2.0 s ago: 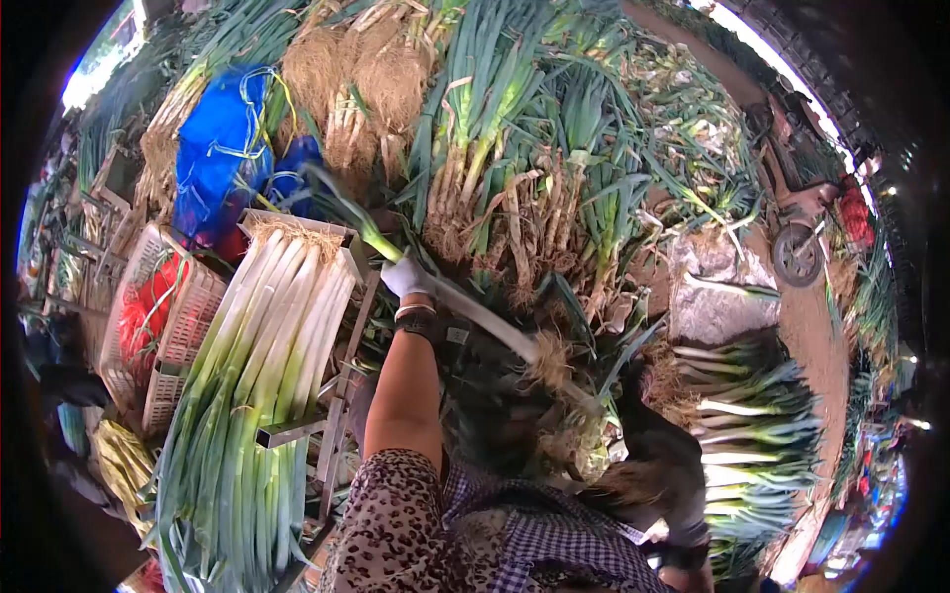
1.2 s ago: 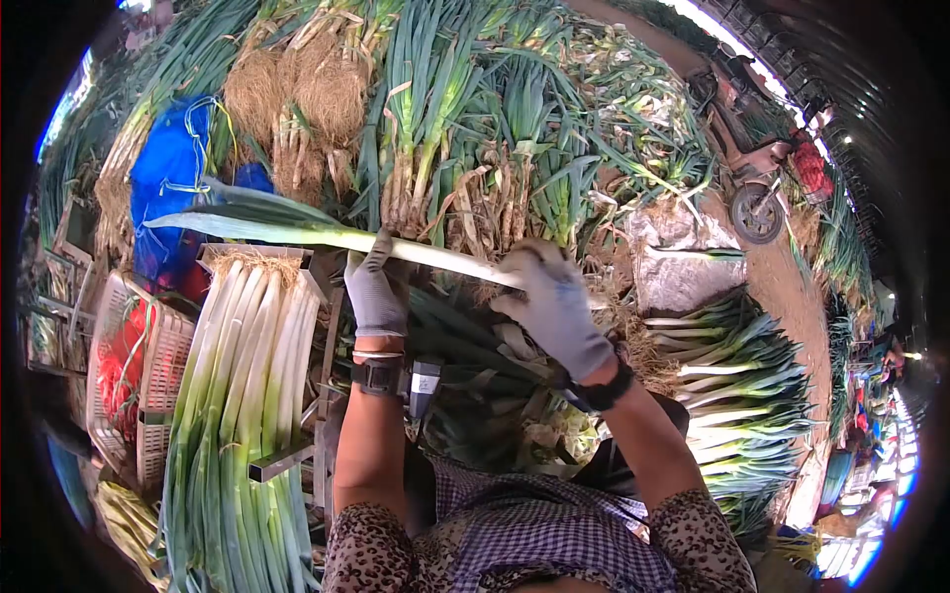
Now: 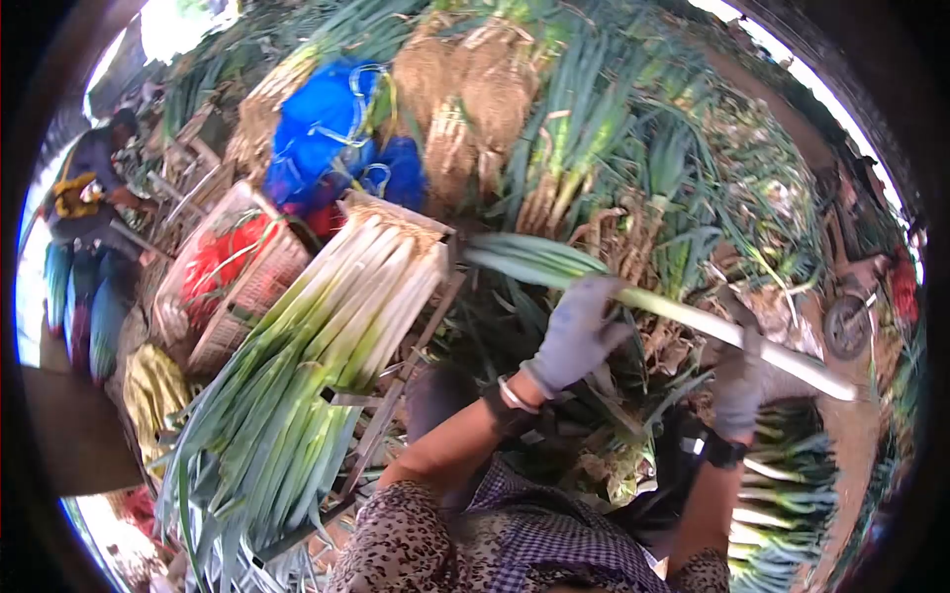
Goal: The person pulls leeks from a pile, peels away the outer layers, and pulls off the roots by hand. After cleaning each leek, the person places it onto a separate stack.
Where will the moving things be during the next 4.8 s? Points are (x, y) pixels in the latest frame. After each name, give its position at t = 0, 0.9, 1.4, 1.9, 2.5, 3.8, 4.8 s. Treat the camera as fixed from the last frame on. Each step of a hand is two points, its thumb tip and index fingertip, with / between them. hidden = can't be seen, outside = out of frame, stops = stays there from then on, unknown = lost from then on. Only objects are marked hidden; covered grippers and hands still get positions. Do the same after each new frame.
leek: (631, 296) (289, 398) (304, 360) (338, 327) hidden hidden hidden
leek: hidden hidden hidden hidden hidden (667, 295) (547, 266)
left hand: (632, 331)/(631, 302) (277, 401)/(271, 392) (316, 416)/(300, 381) (317, 407)/(300, 389) (574, 327)/(593, 300) (619, 317)/(622, 312) (552, 261)/(556, 255)
right hand: (744, 324)/(729, 304) (626, 355)/(605, 347) (511, 324)/(505, 316) (411, 275)/(408, 273) (593, 345)/(607, 331) (620, 386)/(629, 367) (555, 297)/(565, 282)

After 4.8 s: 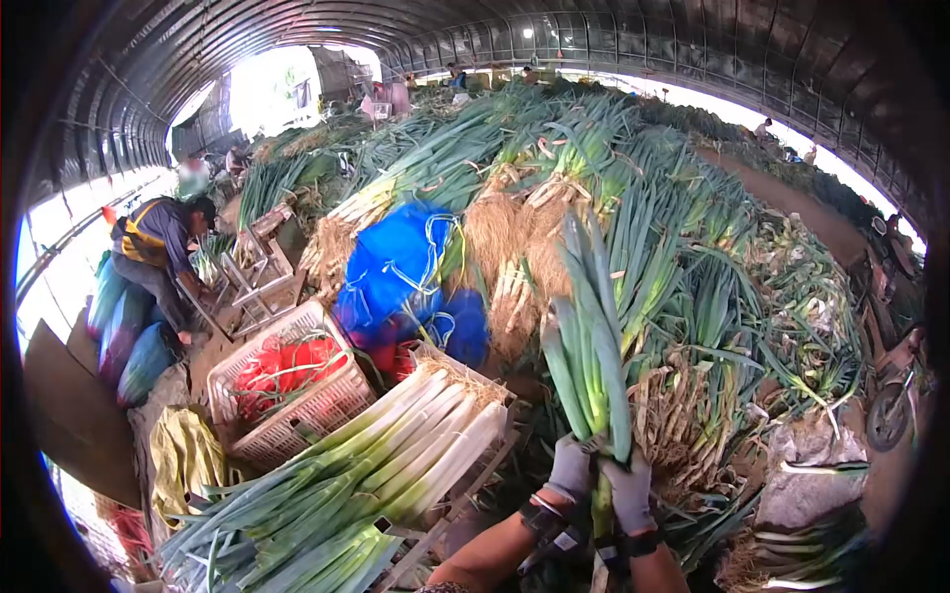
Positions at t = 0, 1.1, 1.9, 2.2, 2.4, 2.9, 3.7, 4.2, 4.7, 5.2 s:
leek: (600, 437) (620, 450) (602, 427) (601, 440) (604, 443) (604, 438) (613, 436) (574, 426) (541, 422) (512, 424)
left hand: (605, 434)/(608, 428) (628, 438)/(629, 433) (607, 418)/(612, 408) (607, 431)/(608, 418) (606, 429)/(609, 419) (589, 406)/(613, 411) (608, 413)/(625, 415) (582, 411)/(580, 398) (542, 395)/(545, 390) (511, 396)/(527, 400)
right hand: (604, 464)/(614, 451) (633, 476)/(622, 472) (604, 476)/(620, 459) (612, 464)/(622, 460) (621, 465)/(626, 463) (613, 480)/(623, 473) (621, 475)/(630, 466) (644, 568)/(645, 561) (644, 548)/(650, 533) (605, 525)/(604, 512)

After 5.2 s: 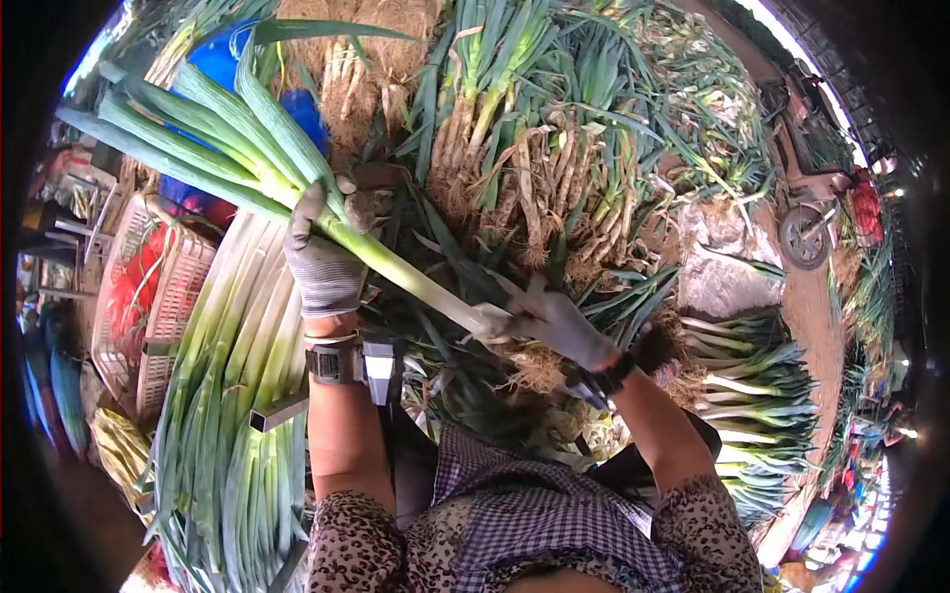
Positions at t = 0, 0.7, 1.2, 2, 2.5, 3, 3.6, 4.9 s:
leek: (335, 227) (321, 227) (325, 233) (428, 220) (466, 248) (461, 232) (357, 224) (349, 235)
outer leek leaf: hidden hidden hidden hidden (518, 181) (571, 229) (692, 325) (657, 309)
left hand: (311, 188)/(339, 185) (292, 197)/(308, 190) (291, 206)/(304, 199) (438, 206)/(451, 189) (482, 227)/(490, 216) (469, 216)/(478, 211) (341, 191)/(352, 167) (319, 229)/(336, 180)
right hand: (511, 334)/(504, 315) (525, 270)/(527, 255) (554, 273)/(544, 258) (441, 263)/(434, 226) (473, 280)/(472, 244) (488, 284)/(496, 260) (668, 353)/(673, 339) (488, 319)/(486, 308)

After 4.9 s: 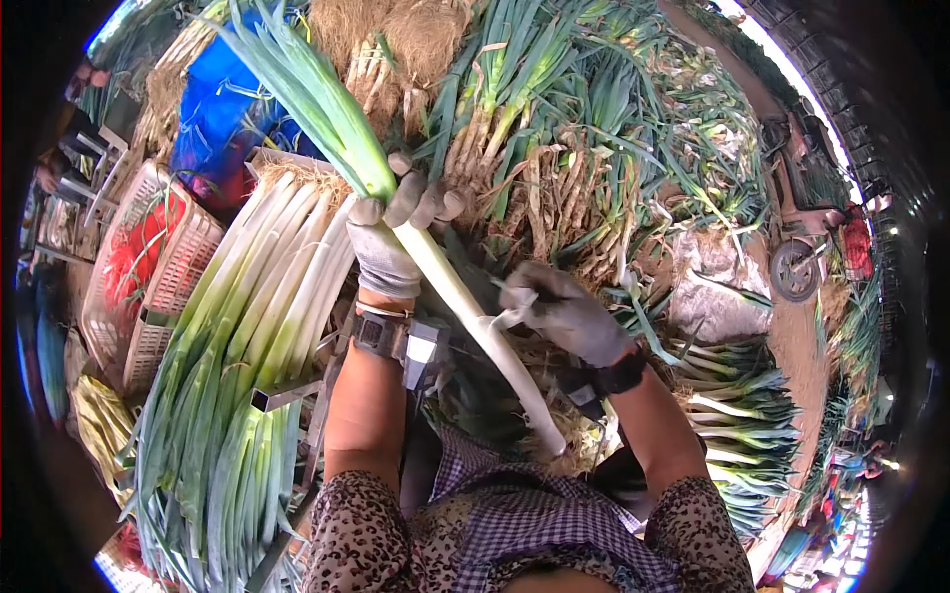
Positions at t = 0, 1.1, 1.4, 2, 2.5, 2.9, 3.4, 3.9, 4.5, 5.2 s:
leek: (398, 215) (386, 208) (402, 203) (421, 208) (433, 202) (455, 200) (458, 202) (454, 207) (460, 222) (335, 394)
left hand: (371, 205)/(392, 162) (357, 171)/(373, 164) (384, 176)/(390, 170) (405, 186)/(409, 178) (418, 169)/(433, 170) (444, 176)/(455, 178) (460, 176)/(452, 175) (463, 187)/(465, 189) (474, 202)/(481, 206) (304, 374)/(322, 363)
right hand: (519, 307)/(513, 299) (628, 309)/(634, 278) (602, 293)/(608, 282) (621, 320)/(628, 304) (653, 307)/(669, 288) (588, 323)/(602, 302) (567, 313)/(582, 295) (578, 284)/(589, 277) (665, 239)/(671, 229) (590, 340)/(594, 336)

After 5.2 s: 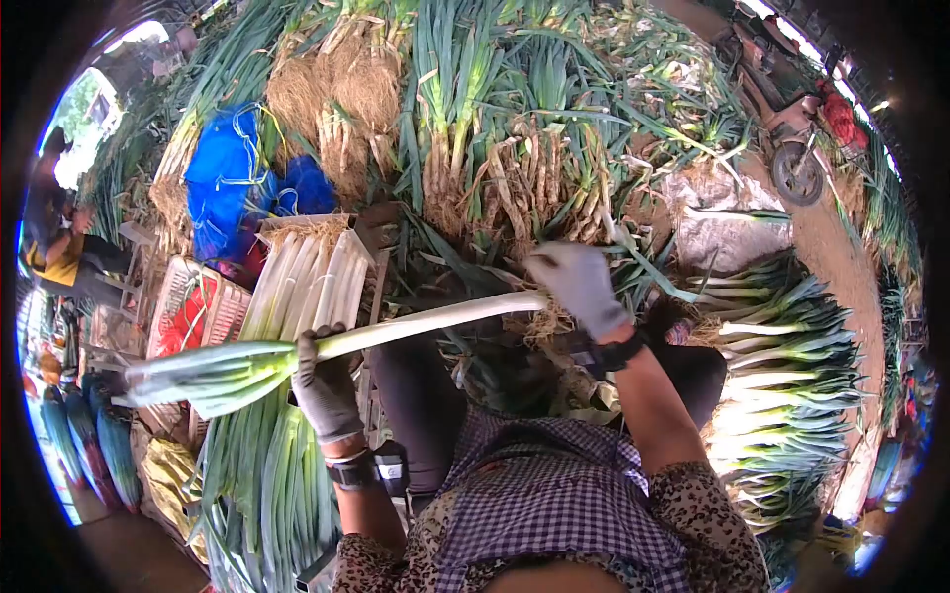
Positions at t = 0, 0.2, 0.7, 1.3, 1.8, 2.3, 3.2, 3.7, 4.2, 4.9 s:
leek: (322, 348) (318, 350) (344, 356) (347, 401) (169, 368) (225, 368) (212, 419) (215, 411) stops
left hand: (301, 340)/(315, 332) (294, 343)/(307, 335) (336, 366)/(336, 345) (359, 429)/(346, 369) (182, 381)/(167, 370) (235, 369)/(222, 390) (200, 419)/(198, 428) (189, 482)/(187, 484) (203, 507)/(205, 508) (210, 495)/(212, 497)
right hand: (529, 273)/(535, 269) (530, 313)/(523, 305) (517, 336)/(507, 312) (492, 308)/(465, 302) (470, 293)/(444, 293) (462, 324)/(450, 324) (468, 340)/(459, 338) (483, 356)/(476, 353) stops

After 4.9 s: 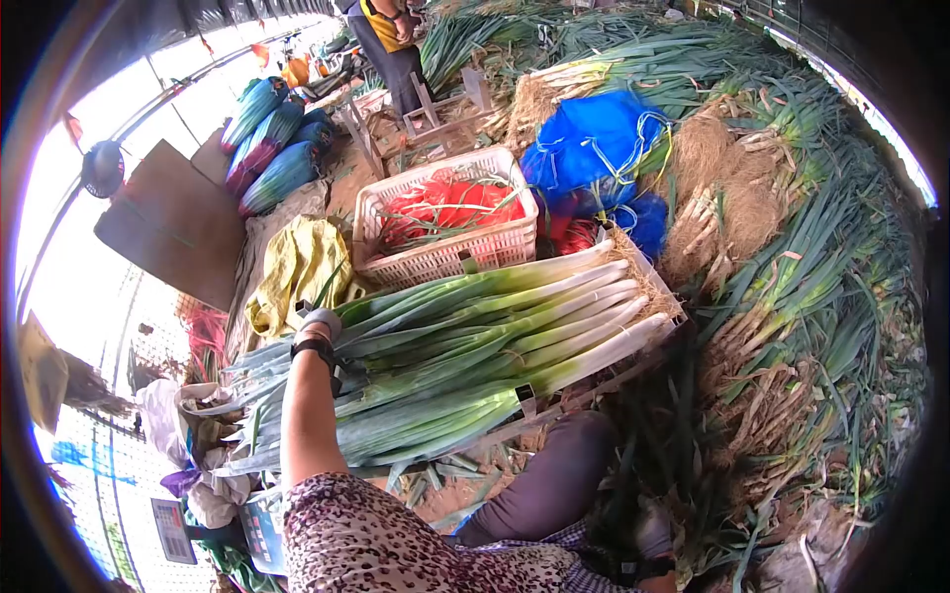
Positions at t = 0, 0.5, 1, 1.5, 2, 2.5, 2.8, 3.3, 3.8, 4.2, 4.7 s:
leek: hidden hidden hidden hidden hidden (847, 455) (846, 456) (877, 444) hidden (867, 490) (841, 443)
left hand: (332, 320)/(331, 321) (295, 319)/(288, 317) (456, 292)/(442, 283) (512, 279)/(502, 272) (504, 268)/(501, 260) (748, 473)/(764, 466) (742, 487)/(749, 479) (754, 487)/(760, 479) (769, 465)/(763, 467) (772, 490)/(771, 502) (776, 439)/(780, 427)
right hand: (642, 498)/(634, 490) (634, 503)/(620, 493) (644, 510)/(638, 502) (657, 509)/(655, 499) (652, 513)/(649, 504) (691, 507)/(697, 499) (777, 479)/(782, 478) (728, 488)/(724, 482) (749, 532)/(741, 523) (717, 579)/(705, 561) (725, 493)/(743, 482)

